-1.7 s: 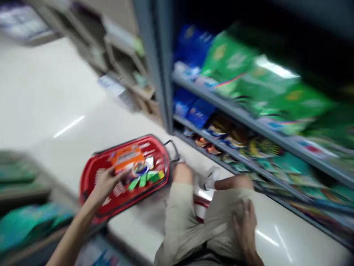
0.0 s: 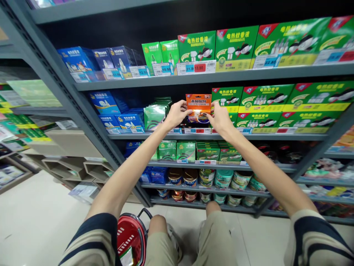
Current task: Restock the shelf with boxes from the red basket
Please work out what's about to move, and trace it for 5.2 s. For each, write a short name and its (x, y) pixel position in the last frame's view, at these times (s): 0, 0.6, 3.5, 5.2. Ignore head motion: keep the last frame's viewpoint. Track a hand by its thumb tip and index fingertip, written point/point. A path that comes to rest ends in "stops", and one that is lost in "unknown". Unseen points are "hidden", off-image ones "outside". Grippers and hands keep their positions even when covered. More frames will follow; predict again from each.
orange cockroach bait packet: (199, 111) (198, 118) hidden (198, 117)
left hand: (192, 112)/(190, 108) (191, 115)/(192, 109) outside unknown
right hand: (208, 115)/(208, 106) (208, 115)/(205, 108) (184, 249)/(185, 223) (203, 205)/(210, 213)

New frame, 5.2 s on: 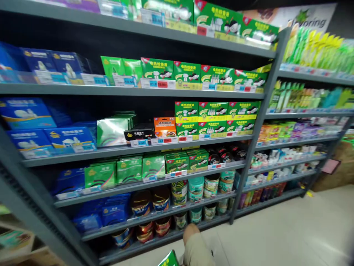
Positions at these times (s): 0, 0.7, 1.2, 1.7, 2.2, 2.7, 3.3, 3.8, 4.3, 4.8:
green and yellow mosquito repellent box: hidden hidden hidden (168, 197) (192, 171) (177, 155) (164, 141) (177, 114) (166, 59) (153, 52)
right hand: (180, 230)/(188, 236) (172, 239)/(189, 244) (183, 245)/(183, 252) unknown

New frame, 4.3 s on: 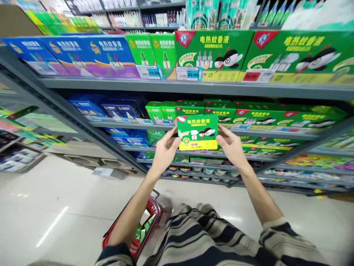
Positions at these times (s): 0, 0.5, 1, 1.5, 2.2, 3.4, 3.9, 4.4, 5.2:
green and yellow mosquito repellent box: (197, 132) (187, 113) (189, 112) (190, 111) (190, 112) (194, 111) (194, 111) (191, 112) (189, 112)
left hand: (181, 138)/(179, 124) (175, 118)/(176, 113) (178, 112)/(174, 95) (180, 111)/(178, 95) (179, 114)/(179, 96) (194, 113)/(189, 96) (195, 112)/(188, 94) (175, 99)/(173, 98) (184, 107)/(182, 96)
right hand: (216, 136)/(215, 121) (197, 123)/(210, 100) (198, 113)/(204, 96) (201, 110)/(205, 96) (201, 116)/(204, 105) unknown

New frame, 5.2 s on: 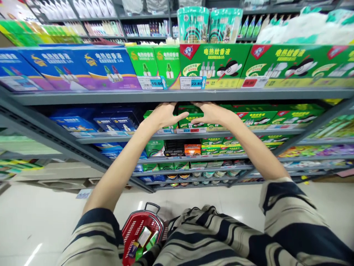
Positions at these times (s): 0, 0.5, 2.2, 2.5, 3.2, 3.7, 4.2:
green and yellow mosquito repellent box: (144, 236) (144, 236) (137, 234) (149, 195) (197, 101) (193, 129) (196, 120)
left hand: (187, 113)/(183, 103) (168, 234)/(167, 243) (122, 235)/(136, 231) (128, 203)/(140, 192) (182, 121)/(168, 78) (185, 141)/(176, 116) (183, 128)/(179, 108)
right hand: (193, 122)/(190, 103) (203, 193)/(202, 191) unknown

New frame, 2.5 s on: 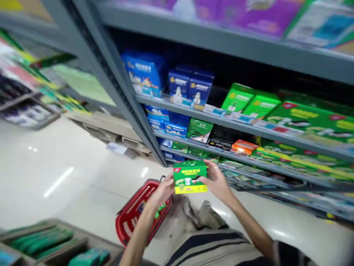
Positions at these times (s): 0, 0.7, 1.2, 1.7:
green and yellow mosquito repellent box: (190, 177) outside (311, 127) (322, 115)
left hand: (173, 178)/(182, 170) outside (295, 140)/(303, 98) (309, 121)/(320, 86)

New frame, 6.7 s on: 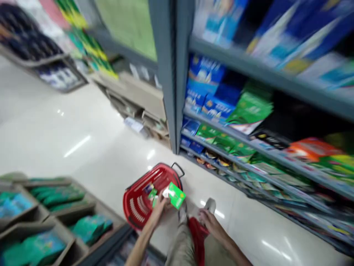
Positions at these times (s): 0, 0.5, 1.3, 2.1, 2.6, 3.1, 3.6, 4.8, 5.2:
small light green refill box: (175, 196) (238, 222) hidden hidden outside outside outside hidden hidden
left hand: (172, 191)/(172, 186) (229, 234)/(223, 200) outside outside outside outside outside (167, 194)/(165, 196) unknown
right hand: (203, 214)/(201, 209) (248, 228)/(251, 205) unknown

